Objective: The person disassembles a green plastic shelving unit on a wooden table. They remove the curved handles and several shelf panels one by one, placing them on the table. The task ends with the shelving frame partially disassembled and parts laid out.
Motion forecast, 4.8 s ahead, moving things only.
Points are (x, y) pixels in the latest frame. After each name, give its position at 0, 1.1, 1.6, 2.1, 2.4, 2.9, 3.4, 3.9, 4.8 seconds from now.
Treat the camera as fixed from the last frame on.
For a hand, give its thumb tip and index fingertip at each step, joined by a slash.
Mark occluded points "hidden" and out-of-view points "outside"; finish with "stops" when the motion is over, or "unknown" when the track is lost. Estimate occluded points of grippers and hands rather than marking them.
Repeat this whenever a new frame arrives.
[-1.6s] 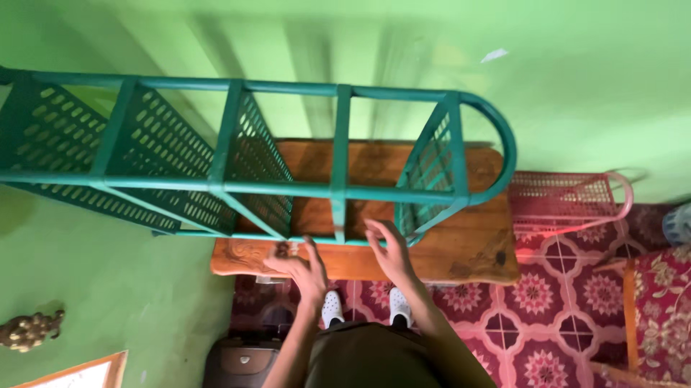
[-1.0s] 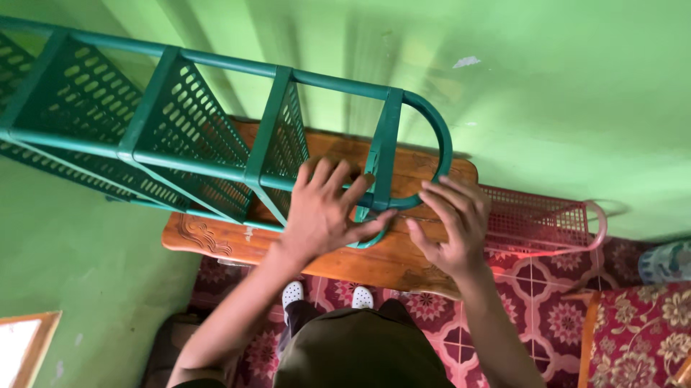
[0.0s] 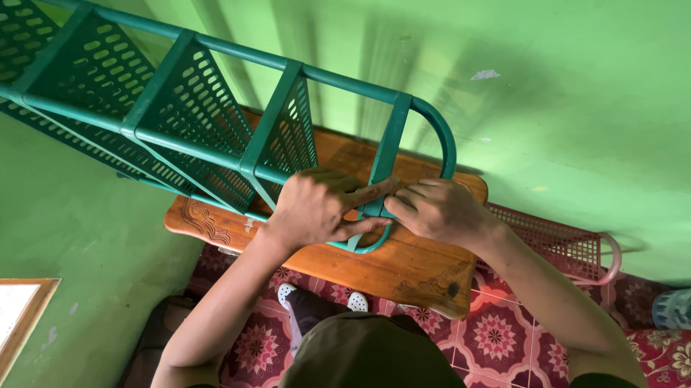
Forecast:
green plastic shelving unit: (200, 124) (198, 124) (211, 115) (203, 122) (203, 122) (205, 124) (199, 123) (239, 163) (239, 163)
green curved handle: (448, 160) (452, 164) (455, 168) (443, 192) (444, 195) (453, 190) (485, 218) (476, 244) (475, 213)
left hand: (382, 223)/(395, 179) (388, 239)/(393, 179) (393, 169)/(397, 124) (404, 144)/(407, 115) (411, 140)/(413, 117) (415, 135)/(416, 118) (409, 128)/(408, 103) (418, 288)/(426, 257) (424, 226)/(425, 230)
right hand: (395, 208)/(403, 205) (388, 240)/(401, 211) (430, 138)/(448, 106) (411, 124)/(421, 123) (412, 127)/(425, 129) (427, 130)/(437, 133) (461, 147)/(469, 159) (466, 181)/(464, 191) (504, 247)/(496, 237)

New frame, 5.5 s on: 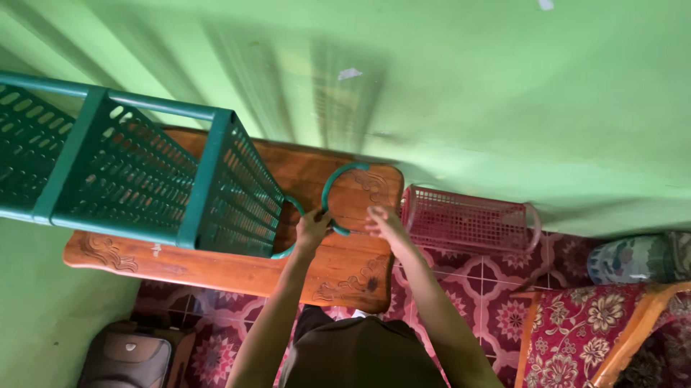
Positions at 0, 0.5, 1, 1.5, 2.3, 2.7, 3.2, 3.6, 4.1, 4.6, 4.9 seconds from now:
green plastic shelving unit: (97, 172) (97, 172) (97, 172) (97, 172) (97, 172) (81, 161) (109, 157) (135, 178) (164, 197) (168, 201) (164, 206)
green curved handle: (326, 192) (324, 186) (324, 180) (314, 181) stops
left hand: (330, 211)/(331, 210) (332, 197)/(334, 205) (344, 201)/(340, 203) (333, 207)/(337, 209) (256, 255)/(239, 264) (197, 242)/(171, 237) (197, 233)/(190, 238) (205, 245)/(195, 247) (217, 242)/(208, 245) (216, 212)/(208, 217) (213, 206)/(206, 210)
right hand: (367, 209)/(366, 211) (339, 221)/(343, 208) (342, 212)/(344, 206) (350, 205)/(356, 209) (316, 234)/(328, 247) (239, 260)/(266, 219) (257, 248)/(270, 226) (267, 256)/(274, 253) (281, 244)/(289, 249) (276, 206)/(284, 215) (272, 196)/(288, 200)

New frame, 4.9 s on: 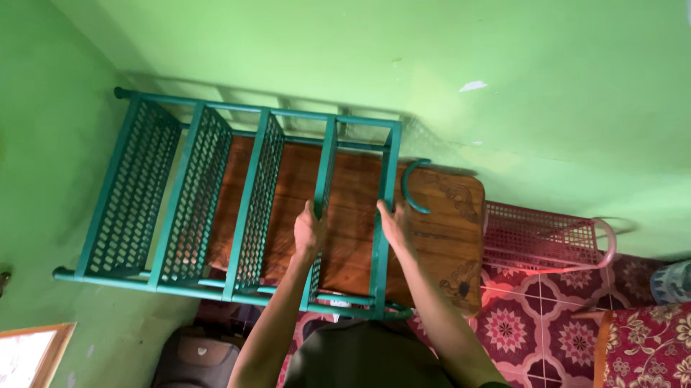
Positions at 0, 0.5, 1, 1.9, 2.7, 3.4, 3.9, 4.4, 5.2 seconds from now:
green plastic shelving unit: (257, 205) (261, 201) (259, 194) (265, 208) (267, 229) (269, 184) (276, 147) (274, 139) (266, 147)
green curved handle: (409, 313) (409, 313) (409, 313) (409, 313) (480, 242) (494, 186) (492, 156) (481, 162) (484, 168)
left hand: (324, 207)/(316, 210) (328, 203)/(316, 203) (326, 266)/(303, 250) (311, 265)/(316, 268) (345, 230)/(331, 248) (351, 260)/(325, 242) (362, 197)/(338, 161) (466, 221)/(446, 183) (457, 236)/(411, 216)
right hand: (378, 200)/(389, 204) (379, 194)/(388, 205) (372, 252)/(374, 249) (392, 287)/(411, 255) (403, 314)/(412, 301) (416, 267)/(435, 239) (434, 215)/(453, 178) (460, 226)/(471, 191) (461, 221)/(481, 216)

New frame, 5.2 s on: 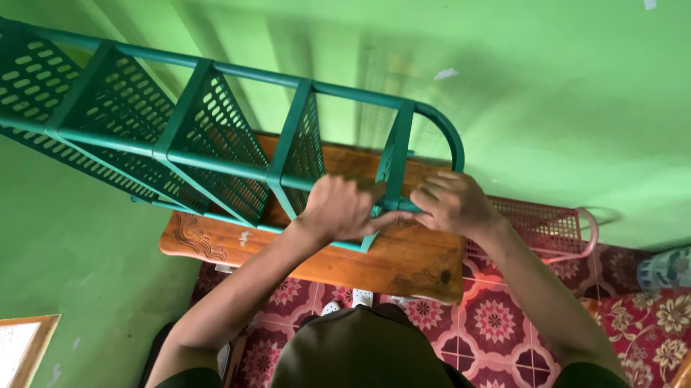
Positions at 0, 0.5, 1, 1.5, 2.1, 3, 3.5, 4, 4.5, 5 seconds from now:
green curved handle: (458, 160) (460, 158) (452, 167) (451, 178) (468, 174) (421, 179) (388, 170) stops
left hand: (402, 223)/(363, 206) (409, 206)/(377, 174) (407, 137)/(405, 96) (411, 121)/(407, 112) (436, 180)/(430, 130) (414, 210)/(407, 205) (396, 183)/(394, 189) (404, 189)/(392, 179) (410, 191)/(395, 183) (409, 188)/(390, 180)
right hand: (412, 209)/(429, 203) (425, 208)/(426, 188) (418, 124)/(422, 100) (421, 128)/(430, 119) (436, 114)/(444, 120) (434, 184)/(438, 160) (421, 213)/(420, 204) (408, 204)/(409, 196) (403, 202)/(403, 197) (400, 203)/(401, 188)

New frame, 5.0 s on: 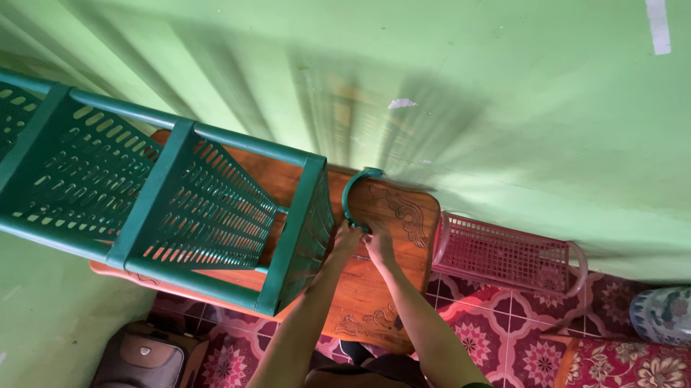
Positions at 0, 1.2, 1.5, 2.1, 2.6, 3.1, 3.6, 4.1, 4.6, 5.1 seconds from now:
green plastic shelving unit: (108, 183) (108, 183) (99, 177) (82, 173) (93, 169) (78, 176) (40, 181) (17, 193) (41, 168) (53, 156)
green perforated shelf panel: (306, 235) (306, 235) (305, 238) (291, 249) (285, 254) (282, 256) (279, 253) (270, 278) (289, 260) (279, 264)
left hand: (367, 219)/(349, 206) (311, 347)/(298, 332) (279, 307)/(254, 256) (254, 324)/(237, 268) (258, 316)/(203, 288) (264, 320)/(198, 297) (270, 330)/(250, 270) (262, 245)/(259, 197) (308, 194)/(304, 170) (320, 198)/(307, 165)
right hand: (360, 232)/(363, 215) (347, 275)/(358, 245) (278, 284)/(279, 235) (255, 289)/(269, 267) (256, 296)/(264, 276) (262, 297)/(268, 283) (272, 290)/(274, 282) (303, 229)/(328, 178) (316, 184)/(314, 183) (319, 192)/(318, 191)

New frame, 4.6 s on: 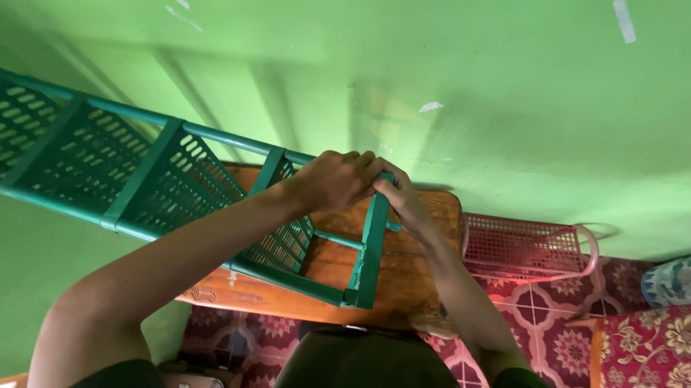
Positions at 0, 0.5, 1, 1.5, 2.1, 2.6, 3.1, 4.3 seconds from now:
green plastic shelving unit: (184, 194) (181, 186) (183, 192) (176, 201) (192, 216) (201, 207) (215, 222) (229, 270)
green perforated shelf panel: (369, 242) (373, 241) (370, 244) (376, 243) (372, 269) (361, 307) stops
left hand: (378, 187)/(372, 169) (384, 190)/(366, 167) (382, 194)/(371, 159) (356, 313)/(360, 292) (203, 268)/(151, 274) (193, 254)/(188, 246) (212, 264)/(208, 262) (233, 225)/(227, 227)
right hand: (375, 181)/(369, 182) (380, 187)/(381, 185) (388, 177)/(386, 186) (391, 175)/(391, 182) (401, 283)/(399, 259) (294, 317)/(321, 296) (292, 282)/(311, 292) (294, 273)/(312, 238)

